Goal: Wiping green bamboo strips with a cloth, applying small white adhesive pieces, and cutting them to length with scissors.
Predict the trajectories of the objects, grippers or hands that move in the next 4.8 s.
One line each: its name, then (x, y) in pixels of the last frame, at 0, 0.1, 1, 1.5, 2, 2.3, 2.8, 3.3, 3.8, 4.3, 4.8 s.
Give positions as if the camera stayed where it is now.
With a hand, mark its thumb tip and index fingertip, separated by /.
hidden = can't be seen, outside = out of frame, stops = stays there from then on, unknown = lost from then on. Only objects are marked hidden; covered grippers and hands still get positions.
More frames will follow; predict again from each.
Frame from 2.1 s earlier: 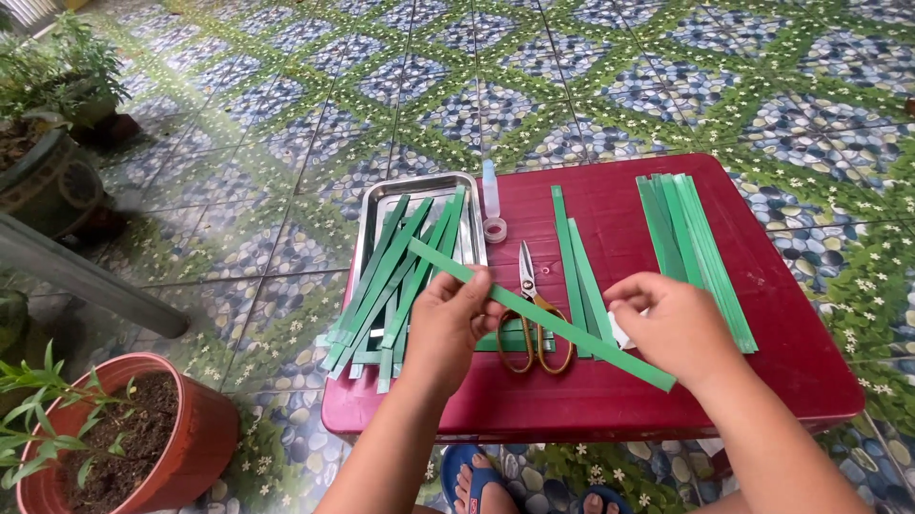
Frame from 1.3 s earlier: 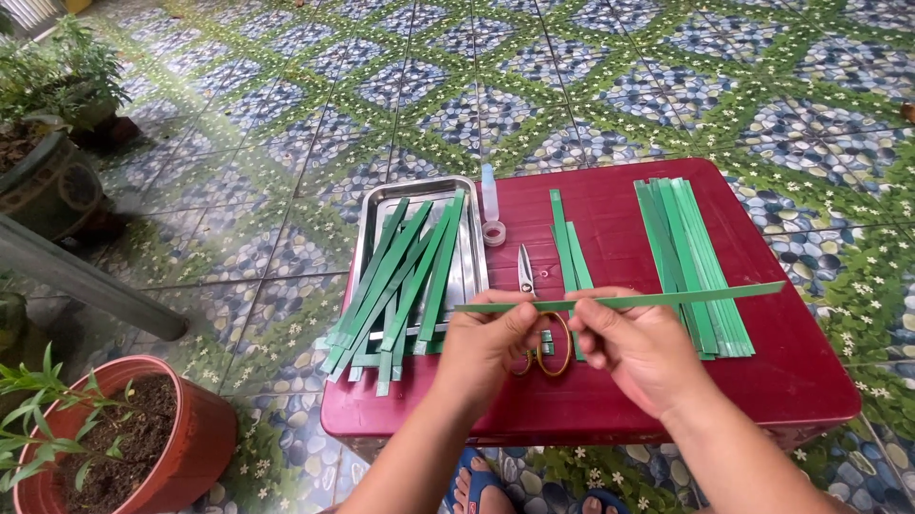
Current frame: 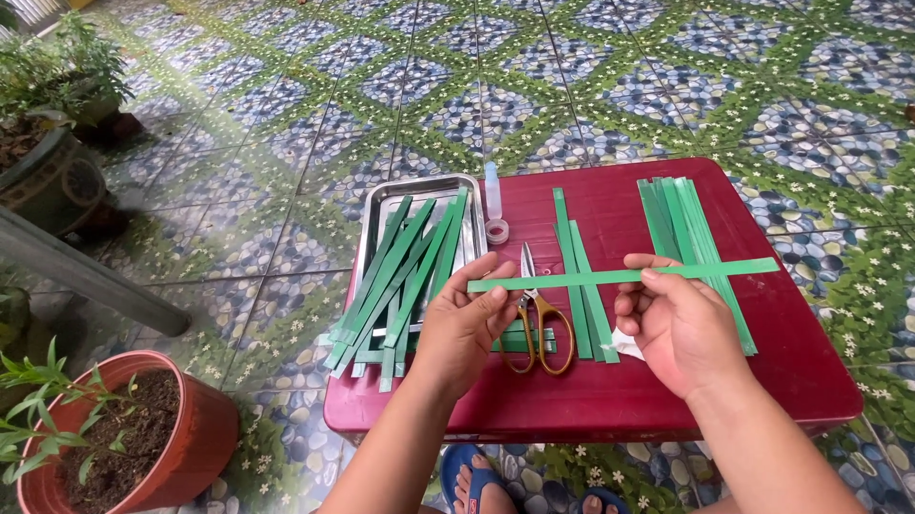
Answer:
green bamboo strip: (623, 276) (624, 276) (642, 283) (704, 303) (690, 303) (626, 264) (672, 310) (653, 319) (644, 311) (628, 317) (616, 304)
left hand: (499, 288)/(495, 260) (493, 287)/(494, 259) (525, 303)/(530, 290) (540, 313)/(544, 300) (532, 302)/(534, 289) (513, 293)/(512, 279) (548, 316)/(539, 305) (566, 324)/(559, 315) (559, 321)/(551, 312) (560, 321)/(553, 310) (555, 316)/(545, 309)
right hand: (647, 276)/(630, 264) (647, 278)/(629, 262) (612, 286)/(595, 278) (581, 307)/(571, 300) (614, 298)/(587, 289) (585, 333)/(582, 343) (582, 313)/(578, 307) (575, 314)/(575, 313) (585, 302)/(591, 303) (577, 309)/(579, 314) (590, 297)/(589, 304)

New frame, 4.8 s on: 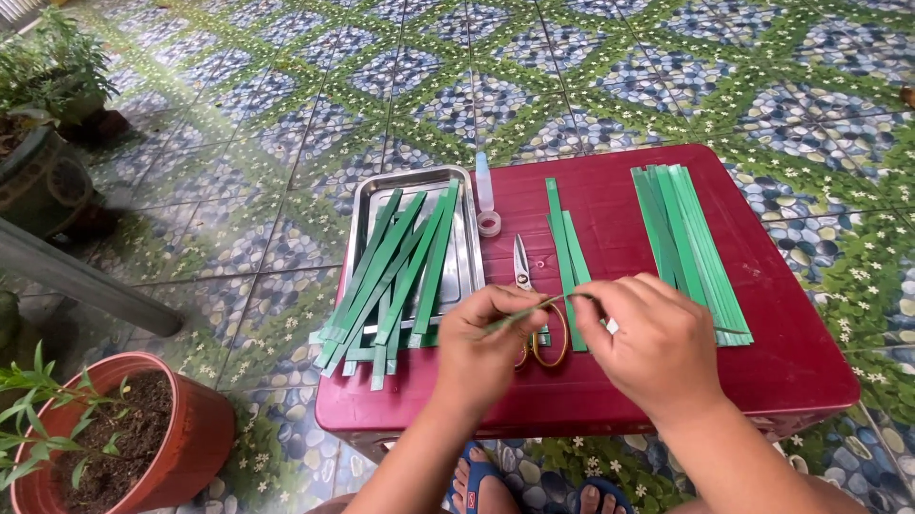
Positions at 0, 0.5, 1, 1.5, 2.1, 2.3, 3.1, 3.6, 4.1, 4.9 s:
green bamboo strip: (609, 298) (579, 303) (542, 303) (525, 305) (527, 304) (527, 313) (500, 281) (505, 279) (464, 308) (488, 289)
left hand: (547, 312)/(536, 305) (541, 307)/(537, 299) (538, 301)/(533, 295) (545, 309)/(536, 304) (543, 308)/(528, 303) (548, 315)/(532, 309) (492, 278)/(480, 267) (486, 279)/(473, 266) (544, 310)/(532, 301) (512, 289)/(510, 282)
right hand: (582, 292)/(581, 300) (575, 298)/(576, 309) (567, 304)/(567, 312) (564, 306)/(562, 315) (565, 303)/(564, 311) (583, 292)/(582, 301) (611, 285)/(604, 278) (609, 284)/(604, 272) (566, 302)/(570, 307) (583, 294)/(580, 290)

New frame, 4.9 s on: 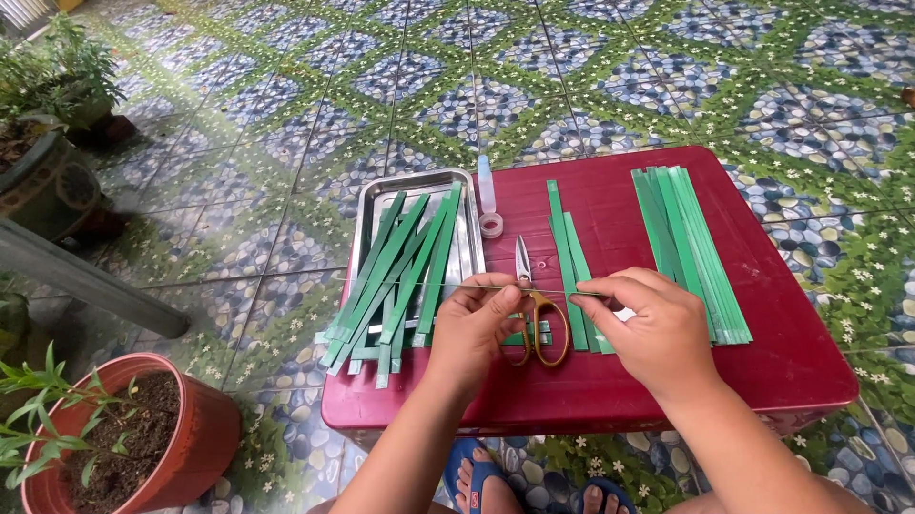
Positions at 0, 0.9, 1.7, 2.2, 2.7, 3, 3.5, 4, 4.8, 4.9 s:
green bamboo strip: (489, 288) (484, 282) (489, 282) (486, 278) (481, 279) (481, 277) (475, 282) (415, 307) (393, 310) (389, 308)
yellow-handled scissors: (529, 296) (529, 296) (529, 296) (529, 296) (529, 296) (529, 296) (529, 296) (531, 308) (540, 293) (549, 282)
left hand: (513, 288)/(511, 282) (502, 283)/(503, 271) (495, 287)/(495, 268) (483, 284)/(486, 269) (497, 288)/(495, 268) (476, 281)/(475, 263) (486, 286)/(486, 271) (523, 295)/(520, 284) (505, 289)/(505, 277) (496, 285)/(497, 273)
right hand: (582, 293)/(579, 289) (603, 284)/(599, 278) (601, 301)/(595, 275) (620, 304)/(591, 278) (592, 315)/(573, 298) (605, 310)/(573, 278) (586, 301)/(573, 311) (539, 335)/(554, 329) (539, 324)/(547, 315) (554, 315)/(552, 314)

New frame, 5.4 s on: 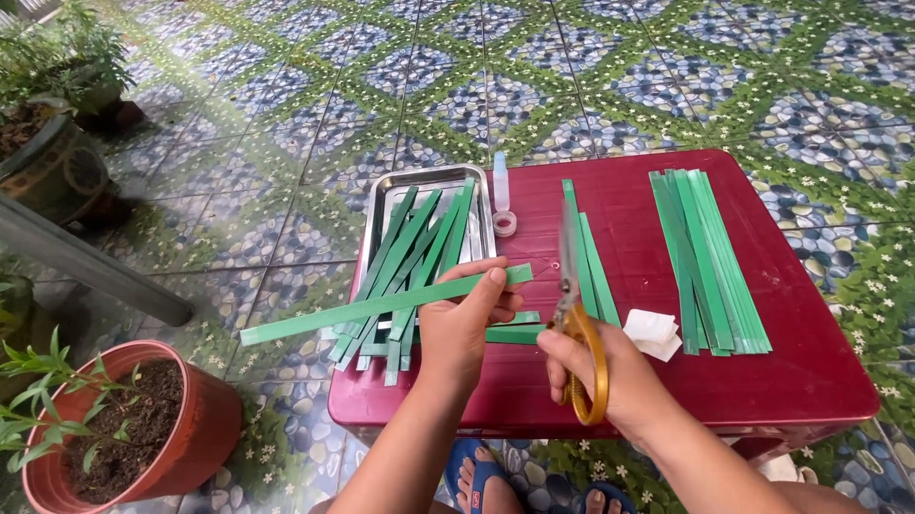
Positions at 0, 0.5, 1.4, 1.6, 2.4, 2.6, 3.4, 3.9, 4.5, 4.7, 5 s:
yellow-handled scissors: (570, 310) (549, 327) (550, 324) (549, 323) (549, 324) (549, 324) (555, 319) (549, 325) stops
right hand: (540, 335)/(553, 373) (528, 355)/(545, 380) (527, 353)/(544, 381) (530, 349)/(545, 381) (528, 353)/(545, 383) (529, 353)/(548, 386) (536, 349)/(551, 382) (530, 355)/(549, 387) (531, 351)/(550, 385) (529, 358)/(549, 394) (528, 356)/(548, 380)

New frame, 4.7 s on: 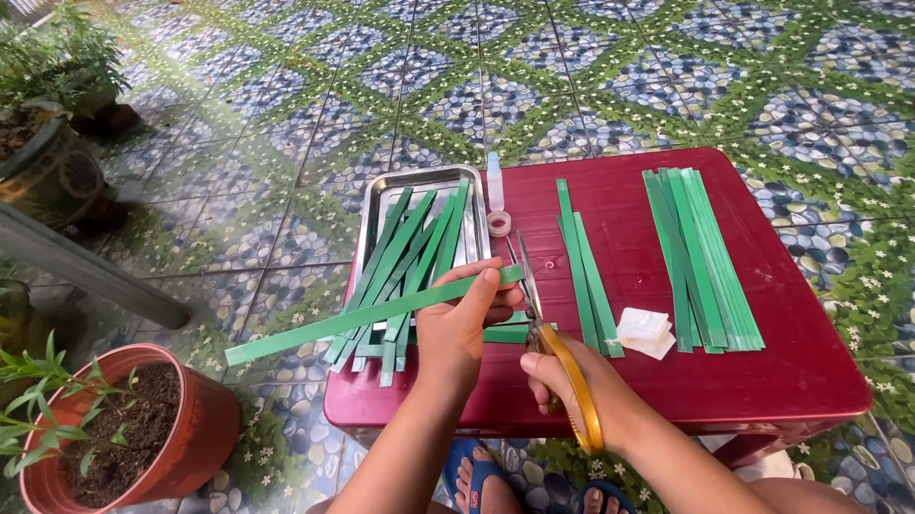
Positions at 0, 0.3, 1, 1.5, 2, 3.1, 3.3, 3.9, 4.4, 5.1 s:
green bamboo strip: (376, 313) (374, 314) (359, 318) (366, 316) (366, 317) (412, 295) (433, 291) (444, 296) (556, 257) (593, 245)
yellow-handled scissors: (539, 324) (538, 323) (537, 326) (538, 325) (540, 323) (550, 325) (527, 343) (527, 327) stops
left hand: (492, 273)/(501, 266) (494, 272)/(503, 266) (486, 271)/(495, 264) (490, 272)/(499, 265) (493, 274)/(501, 269) (529, 288)/(541, 289) (552, 306)/(551, 305) (545, 303)/(544, 298) (457, 261)/(464, 271) (437, 258)/(460, 265)
right hand: (522, 357)/(543, 393) (521, 355)/(542, 379) (518, 352)/(546, 381) (521, 353)/(539, 377) (522, 347)/(543, 379) (543, 344)/(578, 377) (531, 356)/(560, 367) (570, 304)/(567, 310) (680, 250)/(685, 255) (724, 227)/(706, 226)

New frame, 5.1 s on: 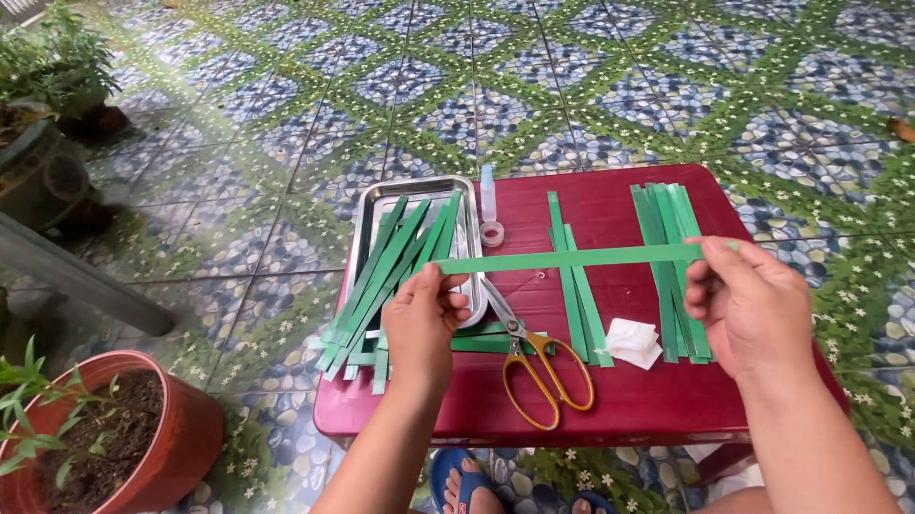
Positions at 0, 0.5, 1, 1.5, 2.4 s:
green bamboo strip: (583, 257) (698, 245) (679, 252) stops
green bamboo strip: (442, 250) (442, 250) (438, 266) (435, 266) (473, 185)
left hand: (431, 268)/(453, 275) (432, 278)/(454, 269) (433, 301)/(422, 284) (427, 312)/(406, 315) (435, 273)/(442, 275)
right hand: (708, 242)/(691, 241) (718, 272)/(703, 255) (705, 328)/(683, 313) (616, 321)/(624, 308) (608, 335)/(621, 318)

